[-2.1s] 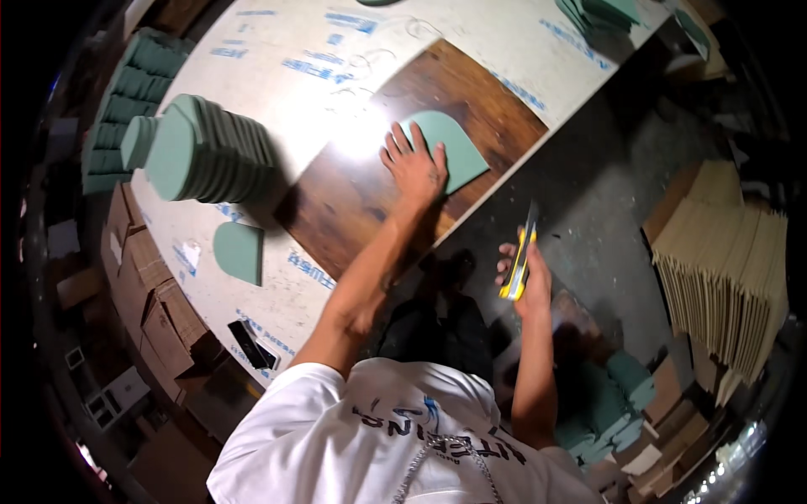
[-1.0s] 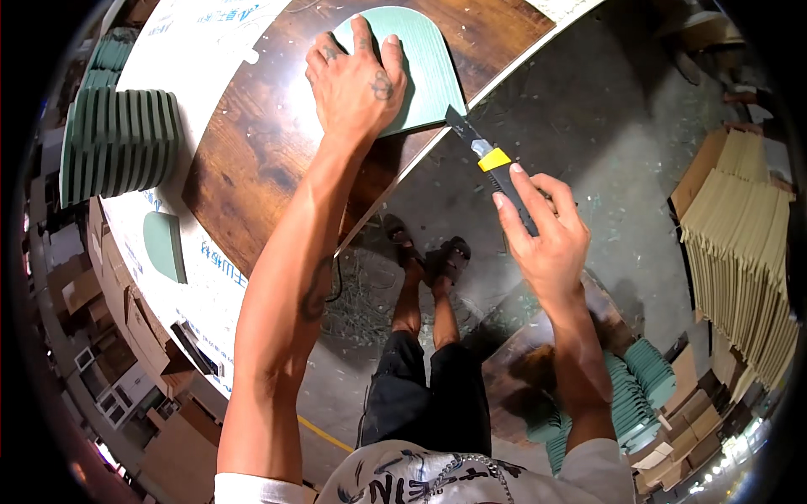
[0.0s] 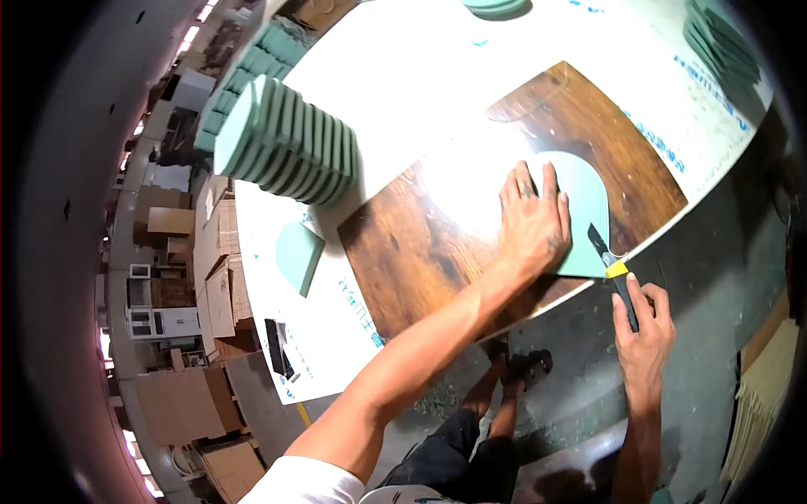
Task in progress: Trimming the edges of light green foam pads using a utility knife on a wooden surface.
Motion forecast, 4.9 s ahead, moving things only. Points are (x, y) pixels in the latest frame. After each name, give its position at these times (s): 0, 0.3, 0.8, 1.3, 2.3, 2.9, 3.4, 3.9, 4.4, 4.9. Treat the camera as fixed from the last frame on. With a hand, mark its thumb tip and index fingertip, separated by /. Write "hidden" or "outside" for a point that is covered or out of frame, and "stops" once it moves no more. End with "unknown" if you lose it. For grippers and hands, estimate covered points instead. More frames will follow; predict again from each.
yellow and black utility knife: (615, 270) (614, 222) (620, 216) (606, 176) (661, 244) (632, 243) (628, 205) (636, 220) (622, 181) (644, 231)
light green foam pad: (564, 214) (562, 212) (565, 213) (566, 213) (574, 192) (574, 207) (575, 208) (573, 206) (575, 202) (573, 183)
left hand: (560, 198)/(543, 164) (553, 194)/(538, 163) (550, 190)/(539, 164) (557, 205)/(543, 174) (582, 218)/(565, 166) (564, 191)/(539, 155) (566, 191)/(540, 155) (559, 190)/(539, 157) (563, 197)/(540, 159) (562, 170)/(529, 134)
right hand: (619, 300)/(632, 276) (621, 251)/(630, 228) (630, 241)/(637, 220) (624, 197)/(622, 172) (665, 267)/(672, 232) (637, 273)/(646, 232) (642, 234)/(645, 197) (644, 247)/(648, 210) (641, 202)/(634, 165) (651, 258)/(653, 215)

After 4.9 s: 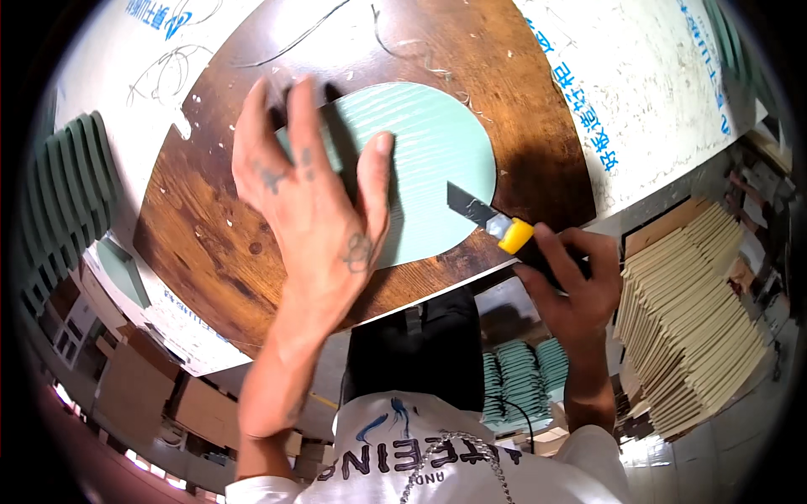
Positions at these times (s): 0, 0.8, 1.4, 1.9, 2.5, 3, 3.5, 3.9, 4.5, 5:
yellow and black utility knife: (514, 236) (497, 154) (512, 155) (506, 123) (520, 157) (515, 114) (496, 129) (492, 133) (427, 30) outside
light green foam pad: (397, 174) (390, 177) (393, 173) (392, 174) (373, 164) (367, 153) (370, 116) (368, 120) (373, 117) (387, 127)
left hand: (381, 140)/(313, 80) (360, 156)/(293, 117) (371, 152)/(309, 110) (375, 157)/(313, 107) (356, 120)/(273, 111) (355, 104)/(279, 83) (350, 47)/(285, 20) (320, 80)/(279, 68) (335, 85)/(289, 61) (330, 89)/(311, 45)
right hand: (517, 268)/(536, 228) (520, 195)/(527, 148) (534, 197)/(531, 145) (536, 163)/(523, 104) (537, 194)/(531, 135) (541, 154)/(519, 88) (515, 164)/(506, 109) (501, 177)/(506, 114) (453, 65)/(438, 4) outside

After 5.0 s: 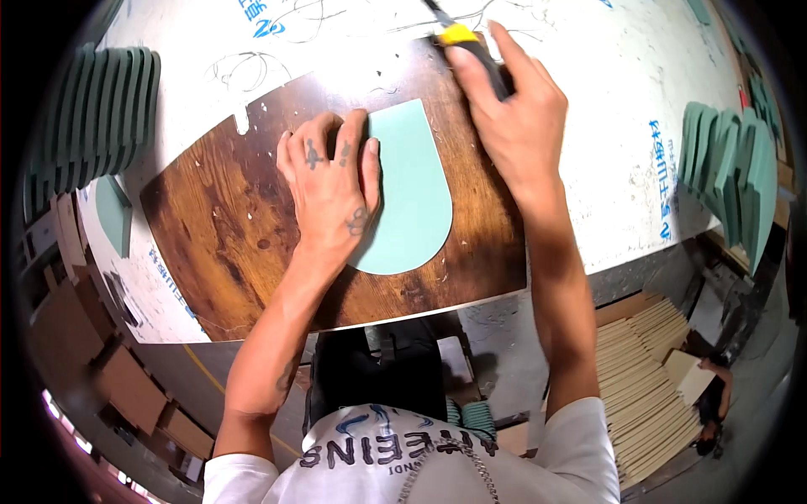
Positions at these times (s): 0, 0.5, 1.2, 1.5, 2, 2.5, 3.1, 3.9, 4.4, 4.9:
yellow and black utility knife: (458, 37) (514, 368) (437, 328) (405, 309) (432, 312) (445, 279) (461, 244) (473, 211) (463, 258) (470, 233)
light green foam pad: (393, 189) (364, 262) (376, 208) (388, 207) (390, 220) (388, 223) (381, 222) (378, 213) (379, 188) (380, 193)
left hand: (363, 146)/(364, 109) (391, 333)/(384, 241) (356, 135)/(368, 108) (409, 183)/(383, 120) (396, 180)/(381, 139) (389, 182)/(373, 149) (406, 178)/(411, 141) (382, 159)/(356, 126) (423, 128)/(407, 90) (381, 138)/(373, 110)
right hand: (454, 59)/(491, 28) (522, 372)/(517, 351) (419, 355)/(435, 333) (391, 336)/(423, 326) (419, 336)/(445, 327) (435, 305)/(459, 291) (455, 272)/(481, 250) (470, 240)/(493, 219) (456, 285)/(477, 263) (462, 262)/(485, 237)

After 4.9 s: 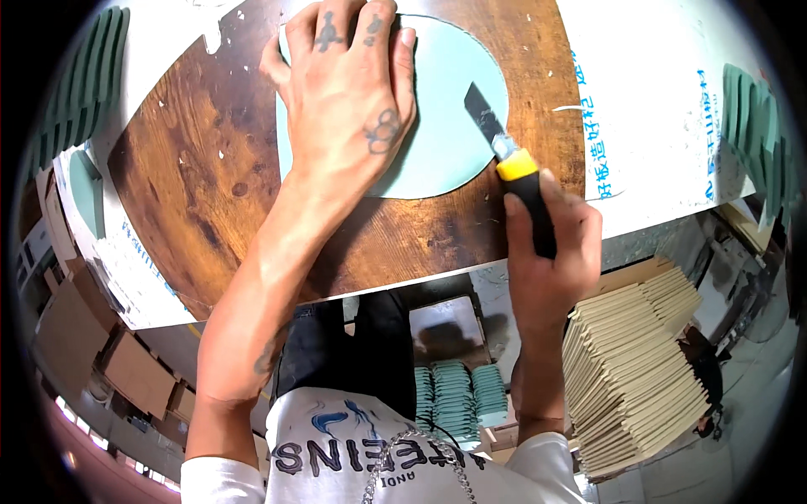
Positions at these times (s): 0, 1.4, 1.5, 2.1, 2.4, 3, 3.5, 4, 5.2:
yellow and black utility knife: (516, 166) (540, 122) (540, 90) (517, 180) (522, 139) (588, 89) (476, 267) (558, 244) (539, 29)
light green foam pad: (397, 110) (411, 99) (413, 92) (424, 114) (420, 119) (427, 125) (427, 200) (466, 180) hidden
left hand: (399, 38)/(388, 5) (390, 13)/outside (399, 6)/outside (432, 28)/(411, 7) (428, 30)/(415, 10) (444, 45)/(435, 29) (436, 154)/(423, 119) (419, 143)/(412, 127) unknown
right hand: (504, 205)/(538, 172) (540, 158)/(565, 127) (549, 129)/(570, 97) (505, 215)/(542, 186) (512, 173)/(551, 146) (562, 116)/(590, 113) (454, 257)/(458, 252) (521, 246)/(521, 248) (532, 52)/(554, 29)

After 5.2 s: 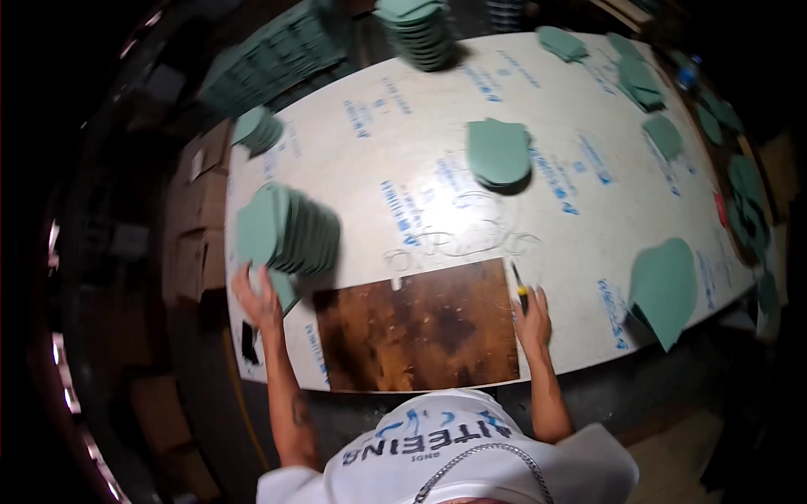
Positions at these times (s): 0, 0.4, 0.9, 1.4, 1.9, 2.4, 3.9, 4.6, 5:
yellow and black utility knife: (522, 291) (530, 352) (530, 285) (510, 282) (483, 453) (427, 422) (409, 413) (423, 403) (427, 415)
light green foam pad: (258, 227) (270, 214) (215, 222) (381, 360) (397, 347) (403, 368) (401, 370) (404, 370) (412, 366)
left hand: (265, 268)/(250, 261) (303, 248)/(283, 223) (201, 237)/(200, 221) (357, 331)/(366, 331) (383, 319)/(384, 307) (418, 364)/(421, 343) (415, 364)/(417, 344) (407, 386)/(418, 356) (388, 369)/(399, 354)
right hand: (516, 304)/(530, 288) (522, 361)/(534, 355) (515, 292)/(536, 292) (513, 297)/(518, 282) (475, 452)/(487, 454) (416, 425)/(429, 421) (403, 422)/(412, 422) (408, 392)/(424, 388) (412, 405)/(430, 403)

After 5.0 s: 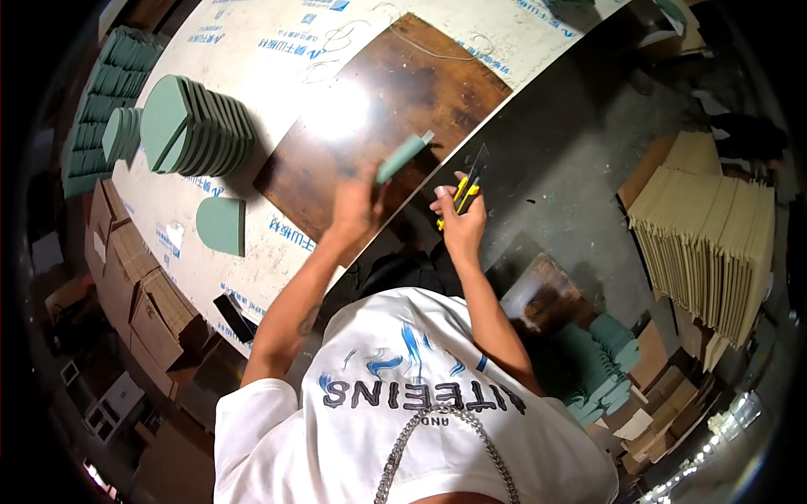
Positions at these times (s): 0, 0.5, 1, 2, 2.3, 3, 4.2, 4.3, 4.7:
yellow and black utility knife: (464, 189) (470, 206) (456, 203) (464, 229) (451, 203) (425, 213) (480, 178) (479, 177) (473, 162)
light green foam pad: (402, 159) (401, 171) (399, 174) (400, 174) (400, 175) (385, 169) (414, 132) stops
left hand: (383, 192)/(380, 169) (404, 162)/(380, 139) (404, 162)/(380, 141) (404, 164)/(381, 143) (403, 163)/(379, 142) (379, 164)/(346, 154) (393, 103)/(374, 89) stops
right hand: (440, 189)/(454, 177) (465, 218)/(471, 205) (456, 219)/(466, 215) (445, 229)/(454, 225) (433, 202)/(439, 193) (409, 210)/(411, 203) (480, 196)/(488, 171) (481, 195)/(488, 170) (480, 179)/(480, 153)

